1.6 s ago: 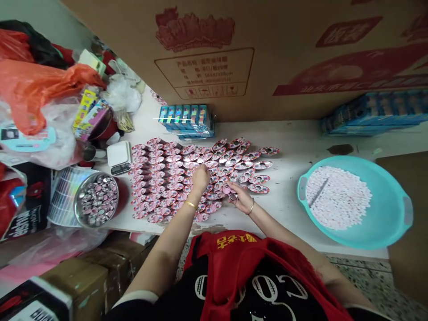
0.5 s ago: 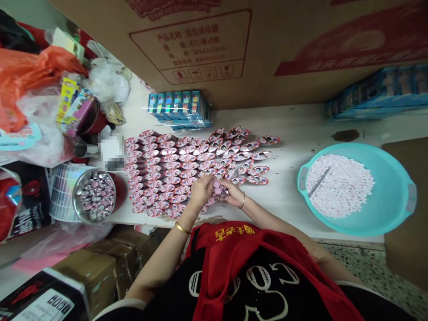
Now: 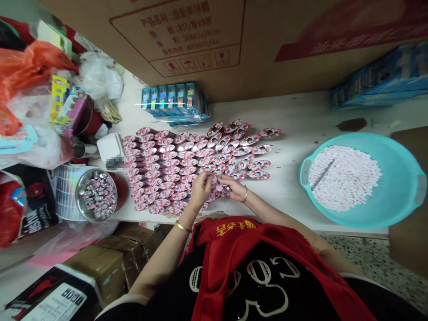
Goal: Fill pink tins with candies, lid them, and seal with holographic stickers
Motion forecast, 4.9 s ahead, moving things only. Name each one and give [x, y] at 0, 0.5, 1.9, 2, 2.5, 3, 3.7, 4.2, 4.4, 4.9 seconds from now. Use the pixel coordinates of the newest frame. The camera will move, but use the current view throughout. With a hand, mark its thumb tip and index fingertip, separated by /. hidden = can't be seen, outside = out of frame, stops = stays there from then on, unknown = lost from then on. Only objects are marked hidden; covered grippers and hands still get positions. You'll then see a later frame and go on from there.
handful of pink tin lids: [219, 187] [223, 186] [220, 204] [217, 204] [222, 201] [225, 198] [220, 208] [219, 208] [219, 208] [215, 217]
left hand: [212, 177]/[214, 177] [204, 168]/[202, 168] [216, 197]/[218, 196] [214, 200]/[217, 199] [202, 180]/[199, 182] [214, 190]/[212, 183] [196, 196]/[196, 192] [197, 188]/[176, 177] [196, 189]/[178, 177] [210, 210]/[211, 210]
right hand: [217, 178]/[216, 179] [218, 177]/[214, 176] [216, 197]/[219, 191] [212, 197]/[216, 191] [217, 190]/[219, 191] [221, 187]/[224, 189] [214, 199]/[213, 200] [212, 198]/[213, 201] [211, 197]/[212, 201] [207, 205]/[211, 209]

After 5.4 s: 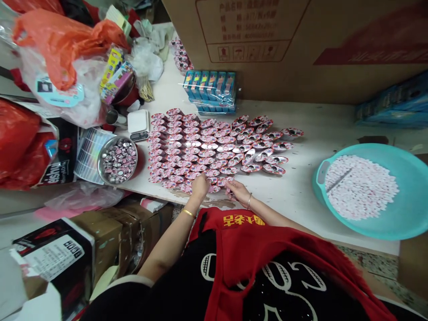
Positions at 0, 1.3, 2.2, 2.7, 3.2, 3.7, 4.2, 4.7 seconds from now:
handful of pink tin lids: [230, 191] [243, 184] [247, 181] [254, 181] [262, 184] [265, 182] [263, 185] [258, 170]
left hand: [208, 179]/[207, 179] [232, 172]/[232, 173] [244, 173]/[241, 173] [236, 158]/[228, 158] [255, 179]/[256, 179] [250, 164]/[249, 167] [251, 166]/[244, 165] [253, 169]/[251, 168]
right hand: [224, 180]/[229, 187] [243, 169]/[238, 176] [248, 164]/[241, 175] [254, 168]/[246, 172] [262, 170]/[257, 177] [265, 169]/[257, 173] [260, 177]/[256, 173] [252, 174]/[255, 161]

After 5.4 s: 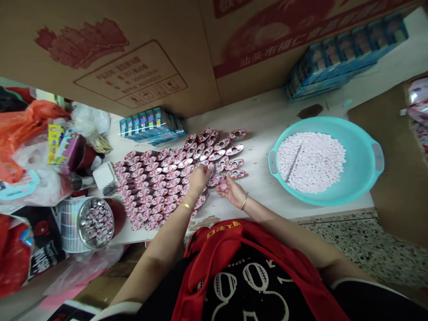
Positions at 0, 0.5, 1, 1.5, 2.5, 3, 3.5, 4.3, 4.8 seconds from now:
handful of pink and silver tin lids: hidden hidden hidden hidden [99, 228] [91, 227] [174, 204] [258, 185] [256, 185]
left hand: [213, 171]/[208, 172] [200, 165]/[198, 166] [202, 168]/[198, 169] [128, 239]/[136, 233] [92, 248]/[101, 243] [84, 236]/[71, 236] [175, 211]/[171, 209] [236, 171]/[232, 172] [245, 174]/[242, 170]
right hand: [226, 172]/[220, 180] [209, 175]/[208, 171] [209, 196]/[211, 195] [107, 234]/[108, 227] [90, 226]/[91, 229] [84, 224]/[85, 223] [171, 194]/[171, 196] [259, 172]/[255, 178] [254, 171]/[250, 177]

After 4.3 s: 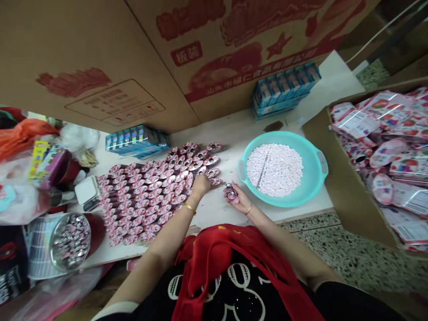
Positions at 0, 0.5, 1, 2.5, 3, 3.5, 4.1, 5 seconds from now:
handful of pink and silver tin lids: [231, 193] [228, 192] [223, 194] [224, 184] [228, 187] [226, 178] [222, 177] [213, 183]
left hand: [213, 181]/[210, 182] [220, 183]/[218, 180] [212, 173]/[207, 176] [218, 163]/[219, 162] [227, 158]/[228, 160] [209, 157]/[208, 158] [218, 165]/[214, 166] [202, 172]/[197, 176]
right hand: [231, 180]/[228, 186] [226, 180]/[223, 185] [217, 183]/[217, 190] [217, 177]/[215, 177] [224, 178]/[223, 183] [225, 168]/[222, 175] [220, 165]/[218, 172] [210, 172]/[209, 177]

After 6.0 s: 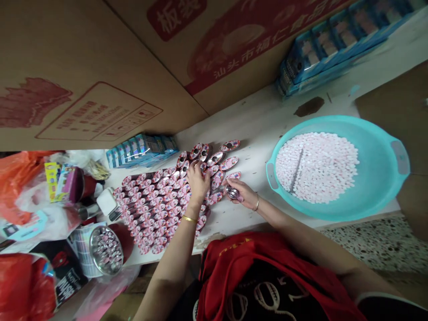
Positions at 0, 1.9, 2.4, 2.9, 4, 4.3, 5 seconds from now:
handful of pink and silver tin lids: [233, 193] [239, 178] [237, 173] [236, 175] [227, 179] [218, 183] [215, 185]
right hand: [228, 180]/[224, 184] [235, 168]/[233, 170] [233, 163]/[229, 163] [234, 162]/[235, 164] [223, 169]/[225, 171] [213, 173]/[215, 178] [212, 171]/[216, 183]

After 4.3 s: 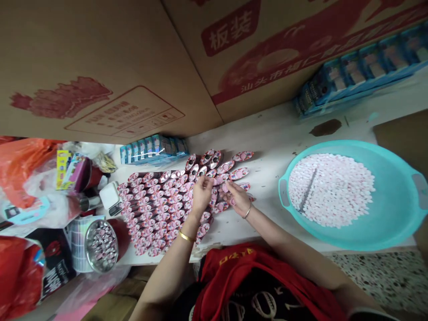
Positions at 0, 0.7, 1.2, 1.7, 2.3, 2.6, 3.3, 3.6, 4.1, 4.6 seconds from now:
handful of pink and silver tin lids: [229, 192] [226, 193] [218, 193] [221, 191] [214, 195] [214, 195] [211, 192] hidden hidden hidden
left hand: [213, 179]/[212, 182] [210, 175]/[205, 178] [204, 176]/[204, 178] [202, 172]/[196, 177] [194, 176]/[195, 177] [195, 171]/[190, 174] [208, 180]/[206, 182] [189, 160]/[187, 160] [191, 160]/[189, 164] [196, 164]/[191, 166]
right hand: [225, 181]/[226, 186] [225, 179]/[226, 191] [217, 179]/[215, 187] [220, 176]/[214, 189] [213, 179]/[208, 187] [211, 181]/[207, 190] [208, 177]/[205, 184] [207, 177]/[206, 183] [196, 168]/[193, 164] [197, 166]/[197, 166]

